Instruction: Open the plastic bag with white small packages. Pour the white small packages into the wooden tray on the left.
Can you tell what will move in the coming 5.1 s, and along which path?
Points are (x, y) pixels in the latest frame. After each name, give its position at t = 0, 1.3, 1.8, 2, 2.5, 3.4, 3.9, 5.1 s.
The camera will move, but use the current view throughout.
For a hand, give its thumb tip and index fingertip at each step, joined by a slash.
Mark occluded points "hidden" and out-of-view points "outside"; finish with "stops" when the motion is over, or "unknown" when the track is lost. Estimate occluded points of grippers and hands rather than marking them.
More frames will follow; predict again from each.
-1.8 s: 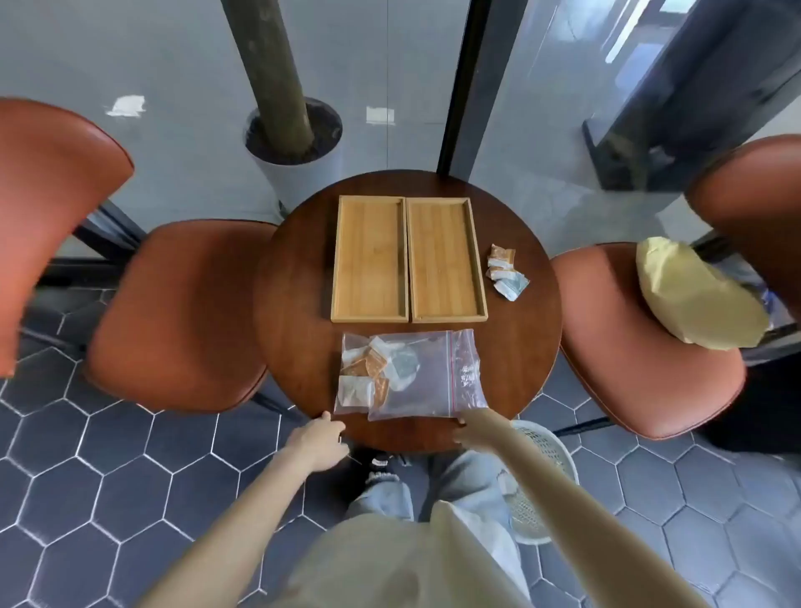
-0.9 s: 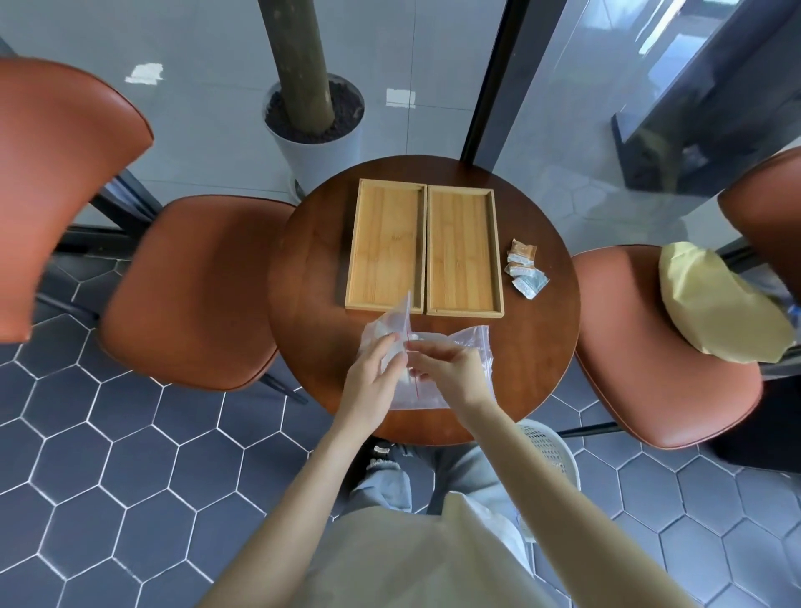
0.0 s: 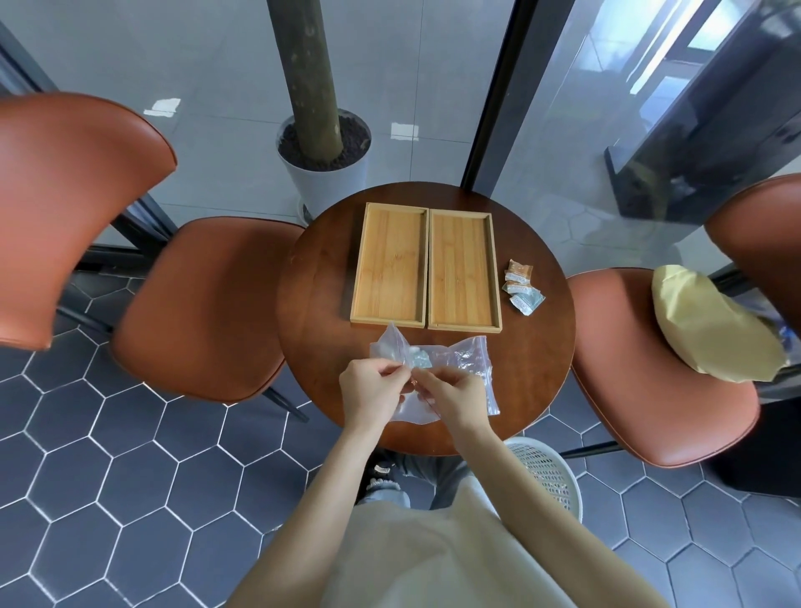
clear zip plastic bag: (403, 364) (414, 378) (450, 344) (434, 323) (426, 292) (404, 235) (404, 248) (352, 360)
bunch of white and orange packets: hidden (396, 372) (436, 347) (442, 348) (451, 335) (394, 251) (393, 254) (395, 267)
left hand: (408, 368)/(412, 370) (363, 353)/(360, 353) (417, 303)/(416, 309) (402, 273)/(406, 279) (378, 317)/(371, 307) (383, 343)/(367, 315) (375, 328)/(366, 313) (311, 338)/(312, 333)
right hand: (416, 371)/(412, 382) (443, 368)/(439, 367) (435, 367)/(422, 357) (447, 340)/(421, 336) (473, 319)/(460, 319) (431, 231)/(422, 229) (446, 244)/(437, 238) (412, 383)/(409, 376)

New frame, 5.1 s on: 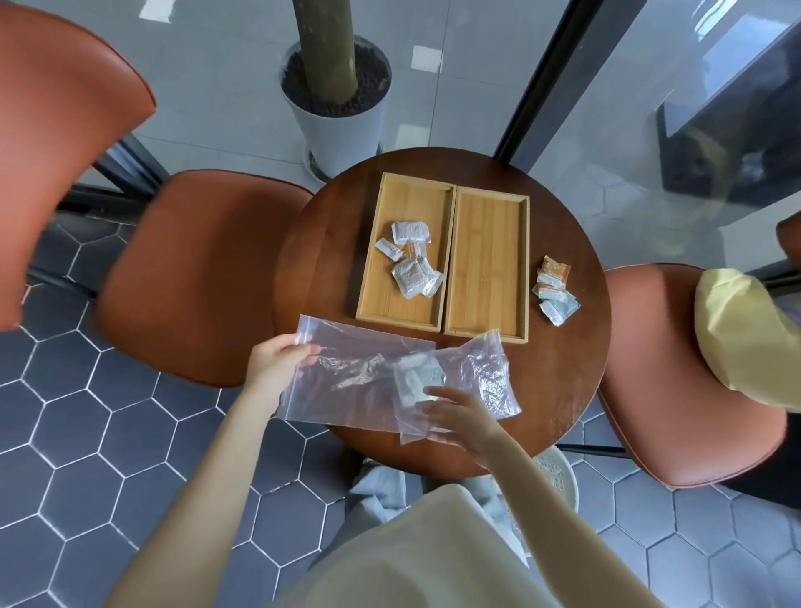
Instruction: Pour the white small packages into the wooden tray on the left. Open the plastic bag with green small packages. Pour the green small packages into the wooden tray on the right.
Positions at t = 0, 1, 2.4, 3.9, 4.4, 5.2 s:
clear zip plastic bag: (357, 376) (345, 376) (343, 367) stops
clear zip plastic bag: (457, 386) (457, 386) (447, 400) (470, 423) (464, 416) (515, 396)
bunch of green packets: (419, 379) (419, 379) (439, 407) (458, 419) (455, 406) (504, 389)
left hand: (311, 347)/(312, 339) (384, 432)/(373, 389) (431, 381)/(429, 388) (445, 417)/(434, 424) (450, 418)/(437, 404) (516, 374)/(525, 374)
right hand: (423, 409)/(419, 396) (489, 397)/(511, 367) (468, 398)/(456, 392) (530, 415)/(525, 410) (527, 426)/(514, 411) (513, 419)/(495, 411)

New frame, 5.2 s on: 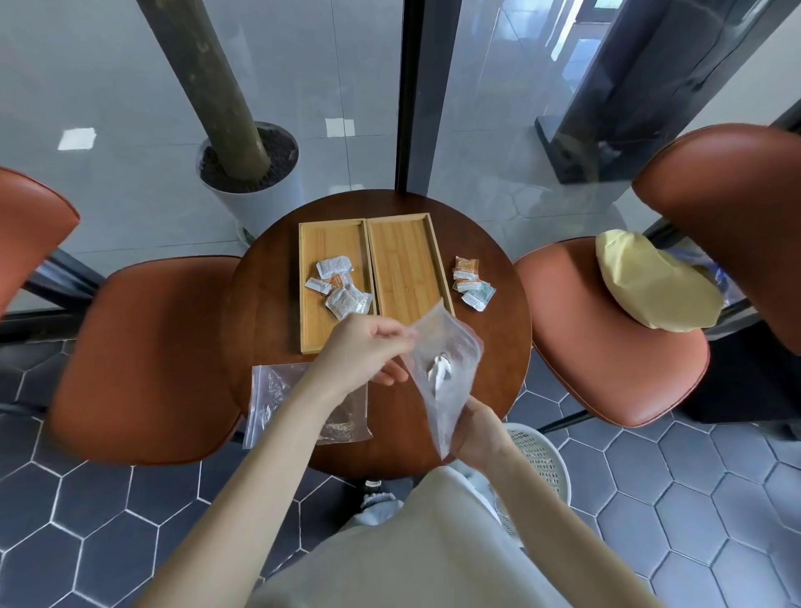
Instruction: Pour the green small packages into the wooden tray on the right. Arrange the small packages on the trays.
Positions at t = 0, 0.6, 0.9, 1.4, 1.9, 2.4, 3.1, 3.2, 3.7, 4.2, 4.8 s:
clear zip plastic bag: (444, 372) (441, 315) (426, 297) (425, 282) (418, 307) (392, 405) (352, 393) (343, 393) (312, 402) (314, 406) (318, 421)
bunch of green packets: (439, 372) (465, 345) (432, 303) (405, 274) (409, 284) stops
left hand: (413, 341)/(423, 339) (373, 359)/(359, 335) (373, 371)/(360, 340) (377, 374)/(364, 340) (348, 333)/(368, 346) (338, 386)/(341, 374) (292, 404)/(295, 400) (284, 408)/(288, 402) (258, 425)/(238, 425) (302, 429)/(290, 401) (340, 350)/(336, 357)
right hand: (449, 393)/(432, 391) (472, 339)/(472, 341) (466, 299)/(460, 299) (448, 257)/(441, 259) (464, 299)/(453, 294) (433, 351)/(427, 363) (396, 364)/(384, 370) (376, 393)/(371, 396) (355, 411)/(372, 387) (366, 442)/(353, 413) (401, 363)/(404, 370)

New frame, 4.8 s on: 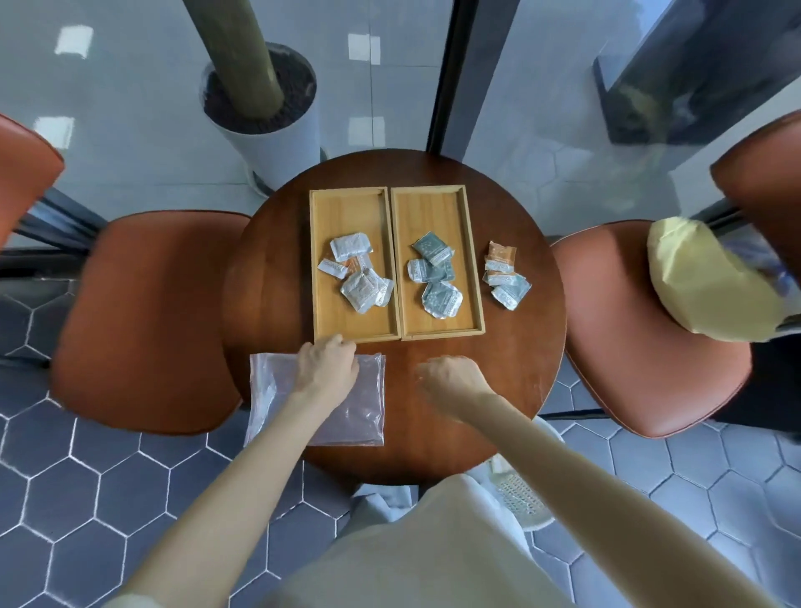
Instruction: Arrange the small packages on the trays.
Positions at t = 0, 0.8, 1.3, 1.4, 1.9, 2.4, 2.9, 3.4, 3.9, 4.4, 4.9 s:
bunch of white and orange packets: (358, 271) (358, 271) (358, 271) (358, 271) (358, 271) (358, 271) (349, 262) (345, 251) (346, 238) stops
orange and white packet: (501, 257) (501, 257) (505, 261) (503, 252) (390, 281) (344, 318) hidden hidden hidden hidden (343, 290)
orange and white packet: (499, 278) (499, 278) (508, 276) (510, 269) (453, 261) (373, 318) (367, 305) stops
left hand: (353, 350)/(348, 354) (492, 267)/(503, 238) (488, 262)/(493, 255) (490, 252)/(487, 256) (384, 284)/(384, 289) (333, 337)/(336, 320) (378, 317)/(353, 284) (372, 309)/(344, 272) (359, 294)/(346, 268) (362, 279)/(357, 270) (449, 267)/(443, 276)
right hand: (420, 372)/(422, 377) (519, 278)/(525, 278) (519, 279)/(518, 285) (523, 276)/(520, 282) (463, 264)/(462, 271) (392, 317)/(386, 315) (369, 283)/(369, 258) (375, 269)/(369, 248) (379, 316)/(375, 297) (397, 299)/(388, 288) (516, 297)/(508, 304)

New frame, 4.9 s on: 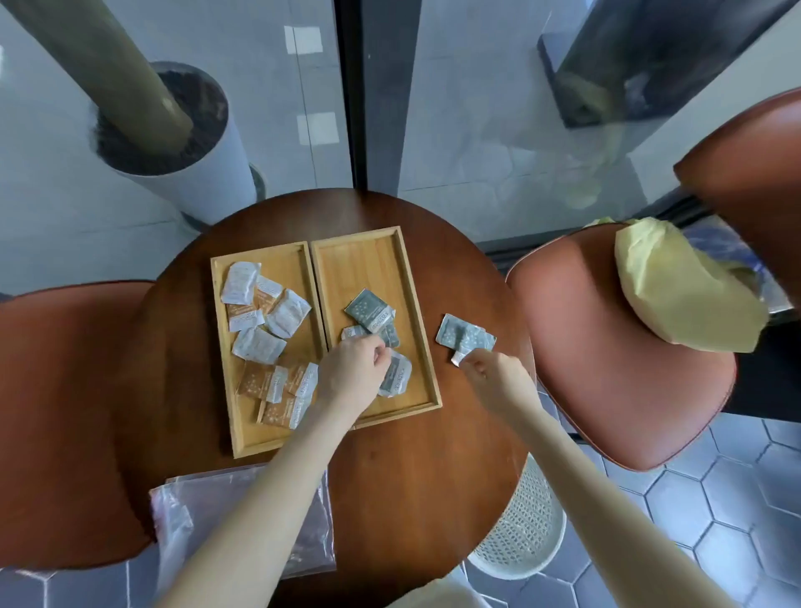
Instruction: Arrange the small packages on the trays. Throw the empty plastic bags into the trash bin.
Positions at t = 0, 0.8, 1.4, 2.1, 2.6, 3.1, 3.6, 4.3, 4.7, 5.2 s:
clear zip plastic bag: (244, 529) (244, 529) (244, 529) (244, 529) (244, 529) (244, 529) (244, 529) (244, 529) (262, 512) (254, 540)
clear zip plastic bag: (247, 527) (247, 527) (247, 527) (247, 527) (247, 527) (247, 527) (247, 527) (247, 527) (264, 510) (254, 539)
green and white packet: (452, 332) (457, 335) (462, 342) (352, 280) (343, 274) stops
green and white packet: (473, 346) (473, 351) (491, 351) (400, 280) (384, 270) stops
left hand: (386, 342)/(381, 350) (451, 331)/(449, 314) (448, 333)/(451, 320) (355, 289)/(352, 289) (364, 367)/(365, 345) (373, 375)/(353, 332) (296, 436)/(295, 431) (199, 552)/(173, 518) (175, 561)/(181, 567) outside
right hand: (471, 364)/(463, 370) (469, 351)/(489, 360) (483, 356)/(492, 354) (411, 280)/(418, 270) (387, 351)/(378, 341) (384, 374)/(384, 338) (371, 431)/(359, 416) (311, 545)/(294, 494) (302, 548)/(295, 489) (279, 539)/(282, 456)

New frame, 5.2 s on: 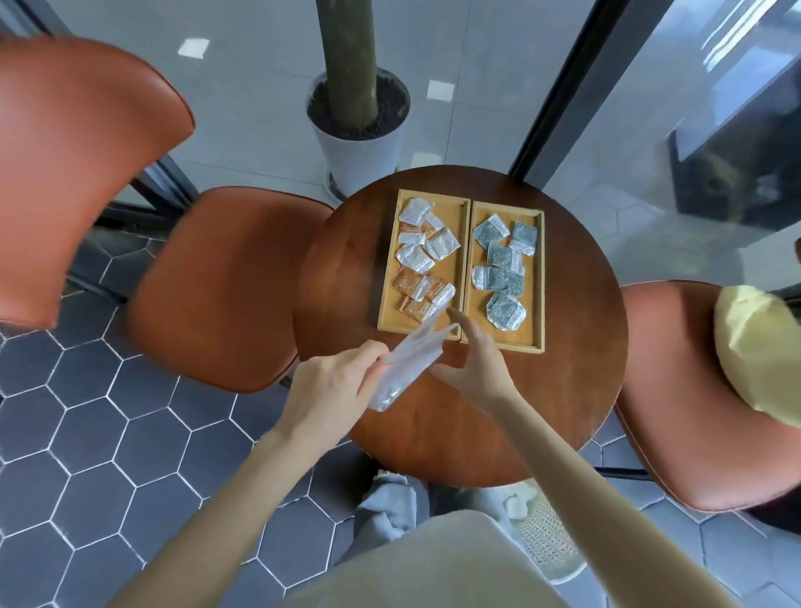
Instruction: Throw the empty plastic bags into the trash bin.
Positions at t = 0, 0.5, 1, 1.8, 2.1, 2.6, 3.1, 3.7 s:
clear zip plastic bag: (409, 360) (438, 370) (458, 338) (496, 411) (554, 483) outside outside (579, 539)
clear zip plastic bag: (409, 360) (440, 368) (458, 338) (496, 411) (554, 483) outside outside (579, 539)
left hand: (386, 363)/(384, 366) (425, 333)/(436, 326) (406, 339)/(415, 323) (449, 370)/(456, 333) (512, 425)/(513, 413) outside outside (536, 509)/(551, 469)
right hand: (430, 364)/(445, 312) (452, 367)/(449, 336) (474, 353)/(479, 344) (522, 397)/(530, 357) (597, 455)/(598, 437) outside outside (579, 572)/(587, 572)

